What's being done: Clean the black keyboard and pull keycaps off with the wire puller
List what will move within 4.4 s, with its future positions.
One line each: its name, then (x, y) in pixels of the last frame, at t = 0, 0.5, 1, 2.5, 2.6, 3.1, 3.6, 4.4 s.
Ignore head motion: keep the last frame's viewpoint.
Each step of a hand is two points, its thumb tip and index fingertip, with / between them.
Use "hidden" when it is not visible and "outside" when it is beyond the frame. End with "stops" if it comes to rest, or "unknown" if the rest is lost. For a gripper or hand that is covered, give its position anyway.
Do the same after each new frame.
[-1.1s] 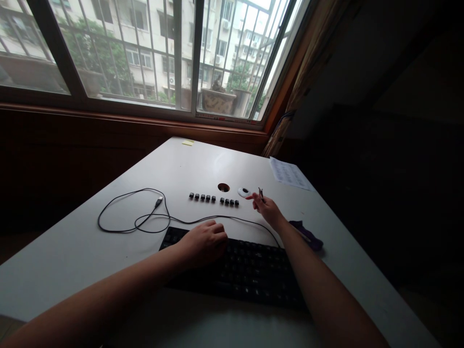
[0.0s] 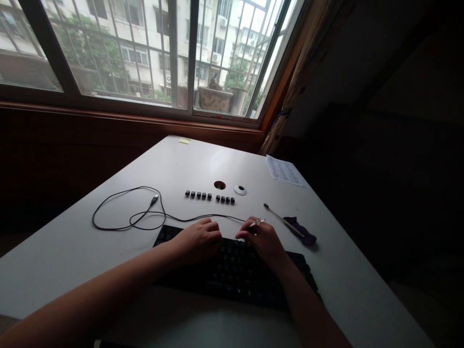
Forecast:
wire keycap puller: (253, 228) (252, 234) (244, 232) (248, 231) stops
left hand: (218, 244)/(220, 244) (219, 245)/(220, 244) (218, 245)/(221, 243) (220, 251)/(233, 246) (220, 251)/(233, 245) (226, 249)/(227, 236) (223, 242)/(219, 236) (223, 244)/(224, 235)
right hand: (237, 230)/(242, 236) (237, 241)/(238, 242) (235, 237)/(236, 239) (241, 232)/(241, 235) (239, 233)/(240, 236) (235, 233)/(237, 235) (229, 239)/(230, 238) (233, 237)/(232, 235)

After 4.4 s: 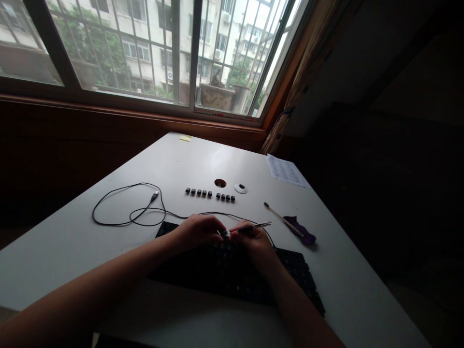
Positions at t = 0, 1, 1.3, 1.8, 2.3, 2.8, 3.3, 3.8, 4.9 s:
wire keycap puller: (248, 229) (251, 237) (256, 222) (258, 214) (259, 208) (260, 203) (246, 192) (245, 192) (263, 188)
black keycap: (225, 234) (222, 238) (221, 228) (222, 231) (225, 235) (249, 206) (239, 199) stops
left hand: (223, 242)/(224, 232) (217, 240)/(221, 232) (219, 230)/(221, 223) (219, 235)/(224, 223) (220, 236)/(227, 220) (222, 244)/(226, 243) (221, 247)/(226, 248) stops
right hand: (233, 235)/(232, 233) (232, 248)/(231, 245) (247, 227)/(244, 230) (227, 240)/(224, 228) (227, 241)/(224, 233) (249, 210)/(249, 205) (240, 202)/(239, 199) (239, 203)/(238, 197) (258, 189)/(252, 195)

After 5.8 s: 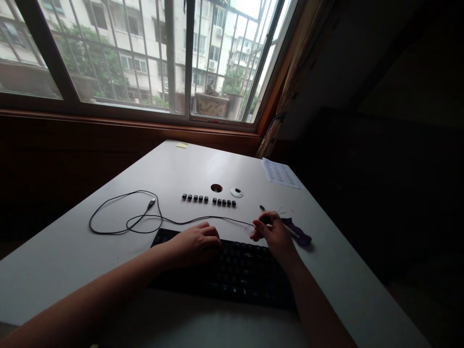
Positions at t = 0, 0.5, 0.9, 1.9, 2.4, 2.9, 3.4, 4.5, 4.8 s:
wire keycap puller: (264, 223) (254, 230) (243, 235) (242, 237) (251, 233) (246, 228) (240, 227) (241, 231) (243, 231)
black keycap: hidden hidden hidden hidden hidden (228, 239) (222, 240) (217, 236) (216, 234)
left hand: (217, 253)/(222, 249) (217, 253)/(222, 250) (217, 253)/(221, 249) (217, 256)/(230, 248) (217, 256)/(230, 249) (219, 248)/(225, 239) (218, 246)/(223, 241) (216, 240)/(216, 234) (216, 239)/(216, 233)
right hand: (255, 221)/(260, 220) (243, 235)/(246, 238) (236, 241)/(239, 242) (236, 240)/(235, 243) (241, 234)/(242, 238) (235, 235)/(235, 236) (228, 235)/(229, 234) (232, 232)/(232, 231) (232, 233)/(231, 230)

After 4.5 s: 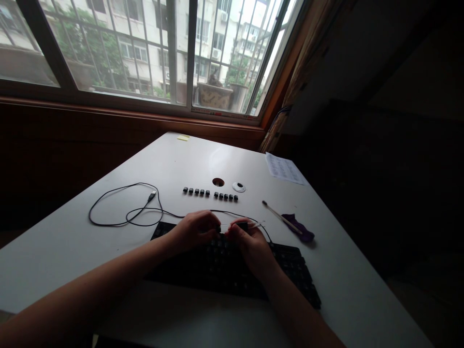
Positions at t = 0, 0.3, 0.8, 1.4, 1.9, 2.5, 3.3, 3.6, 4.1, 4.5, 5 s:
wire keycap puller: (244, 226) (246, 227) (247, 226) (249, 226) (255, 220) (236, 229) (254, 218) (258, 200) (248, 195) (247, 193) (245, 192)
black keycap: (218, 230) (218, 228) (217, 230) (218, 229) (214, 223) (220, 235) (238, 219) (251, 205) (244, 198) stops
left hand: (217, 234)/(218, 228) (218, 234)/(218, 227) (216, 231)/(219, 226) (216, 231)/(216, 223) (217, 229)/(214, 220) (219, 238)/(216, 234) (219, 236)/(220, 229) (220, 238)/(222, 238) (220, 242)/(221, 242) stops
right hand: (234, 227)/(234, 225) (234, 228)/(233, 225) (237, 226)/(235, 224) (239, 224)/(238, 222) (246, 224)/(242, 226) (225, 235)/(223, 235) (239, 222)/(241, 222) (252, 206)/(253, 206) (246, 202)/(245, 200) stops

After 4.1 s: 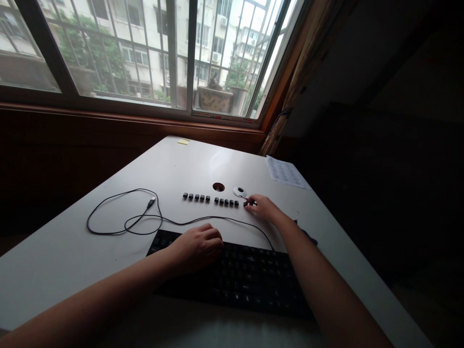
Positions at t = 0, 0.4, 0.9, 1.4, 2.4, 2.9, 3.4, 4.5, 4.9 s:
wire keycap puller: (249, 200) (248, 198) (246, 197) (246, 195) (250, 196) (274, 212) (273, 232) (253, 239) (251, 238)
left hand: (220, 251)/(222, 251) (219, 252)/(222, 252) (219, 251)/(223, 252) (220, 251)/(222, 252) (220, 252)/(222, 252) (220, 253)/(222, 252) (218, 253)/(220, 254) (243, 249)/(240, 247) (244, 249)/(241, 246)
right hand: (247, 207)/(246, 205) (248, 207)/(245, 204) (246, 206)/(244, 204) (247, 205)/(246, 203) (244, 202)/(245, 201) (273, 207)/(264, 210) (271, 231)/(267, 232) (249, 244)/(249, 244) (249, 244)/(250, 248)

